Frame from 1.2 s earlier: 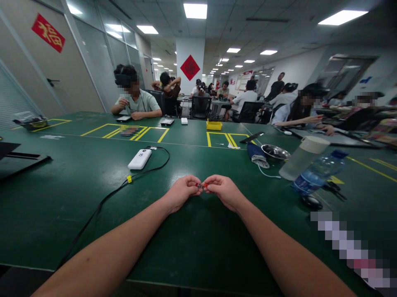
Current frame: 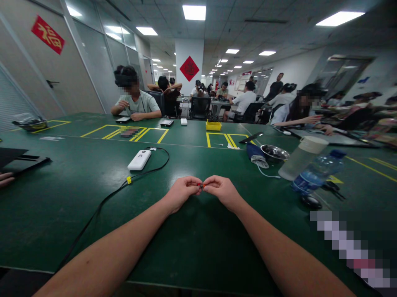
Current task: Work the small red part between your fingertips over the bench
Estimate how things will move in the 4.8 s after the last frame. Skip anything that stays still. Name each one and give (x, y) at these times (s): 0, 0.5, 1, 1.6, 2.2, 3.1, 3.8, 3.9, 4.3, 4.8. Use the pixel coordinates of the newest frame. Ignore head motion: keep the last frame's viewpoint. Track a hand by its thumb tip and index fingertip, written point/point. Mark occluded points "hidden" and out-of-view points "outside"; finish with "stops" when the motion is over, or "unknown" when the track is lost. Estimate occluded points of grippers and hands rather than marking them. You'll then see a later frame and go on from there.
small black and silver part: (200, 187) (201, 187) (203, 188) (203, 186) (204, 185) (205, 183) stops
left hand: (200, 190)/(204, 184) (202, 190)/(207, 186) (204, 191)/(205, 185) (202, 187)/(201, 183) (199, 186)/(199, 182) (198, 183)/(198, 177) (199, 186)/(202, 183) (198, 186)/(202, 183) (197, 182)/(200, 178) (197, 184)/(197, 180)
right hand: (206, 189)/(205, 184) (205, 190)/(205, 188) (202, 193)/(200, 187) (206, 189)/(203, 186) (204, 189)/(204, 185) (208, 185)/(208, 182) (206, 189)/(202, 186) (206, 189)/(202, 185) (210, 181)/(208, 178) (206, 189)/(206, 178)

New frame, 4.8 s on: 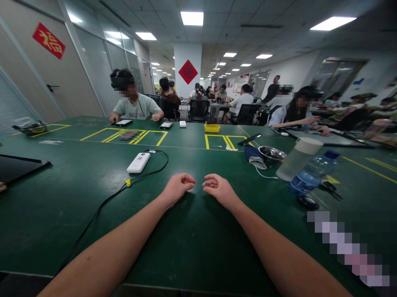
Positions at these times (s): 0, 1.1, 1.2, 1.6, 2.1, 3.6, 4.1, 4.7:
small red plastic part: hidden hidden hidden hidden (196, 183) hidden hidden (213, 193)
left hand: (195, 185)/(196, 182) (200, 188)/(199, 187) (200, 189)/(199, 187) (201, 190)/(199, 188) (195, 184)/(194, 179) (119, 207)/(116, 210) (165, 184)/(164, 187) (202, 185)/(206, 183)
right hand: (204, 190)/(204, 179) (204, 190)/(199, 185) (204, 190)/(199, 185) (204, 191)/(198, 187) (205, 186)/(207, 182) (204, 188)/(203, 193) (204, 187)/(204, 191) (218, 180)/(216, 184)

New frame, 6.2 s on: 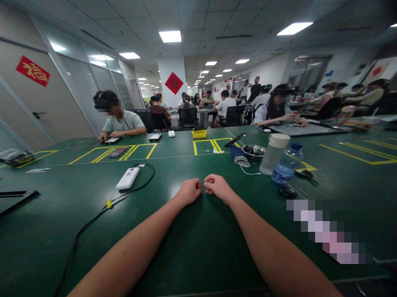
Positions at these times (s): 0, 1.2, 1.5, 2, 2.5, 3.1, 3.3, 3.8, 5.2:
left hand: (200, 190)/(201, 190) (191, 193)/(191, 192) (189, 192)/(189, 189) (188, 191)/(187, 187) (187, 191)/(188, 186) (187, 192)/(189, 187) (187, 192)/(189, 187) (183, 187)/(187, 185) (187, 193)/(189, 188)
right hand: (205, 184)/(204, 182) (191, 193)/(189, 191) (195, 190)/(195, 184) (194, 190)/(194, 188) (193, 190)/(193, 187) (194, 190)/(193, 188) (194, 190)/(193, 189) (194, 187)/(193, 188) (193, 190)/(193, 189)

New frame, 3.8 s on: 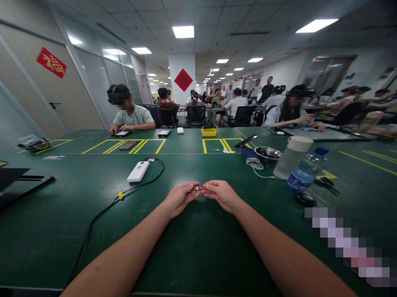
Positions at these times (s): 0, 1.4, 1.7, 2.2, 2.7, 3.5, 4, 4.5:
left hand: (194, 185)/(198, 184) (198, 191)/(200, 186) (202, 193)/(203, 187) (202, 193)/(204, 188) (201, 194)/(202, 188) (199, 194)/(201, 188) stops

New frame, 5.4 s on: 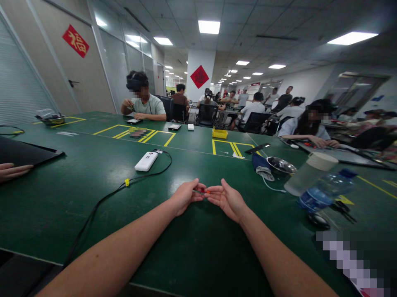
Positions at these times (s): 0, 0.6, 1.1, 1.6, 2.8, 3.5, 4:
left hand: (199, 180)/(205, 187) (205, 194)/(206, 188) (208, 195)/(208, 189) (211, 193)/(209, 191) (209, 193)/(209, 192) (210, 195)/(210, 194) (209, 192)/(208, 190)
right hand: (222, 180)/(210, 190) (212, 193)/(210, 191) (211, 194)/(210, 192) (209, 194)/(208, 192) (352, 284)/(370, 272) (333, 266)/(360, 256) (206, 188)/(206, 186)

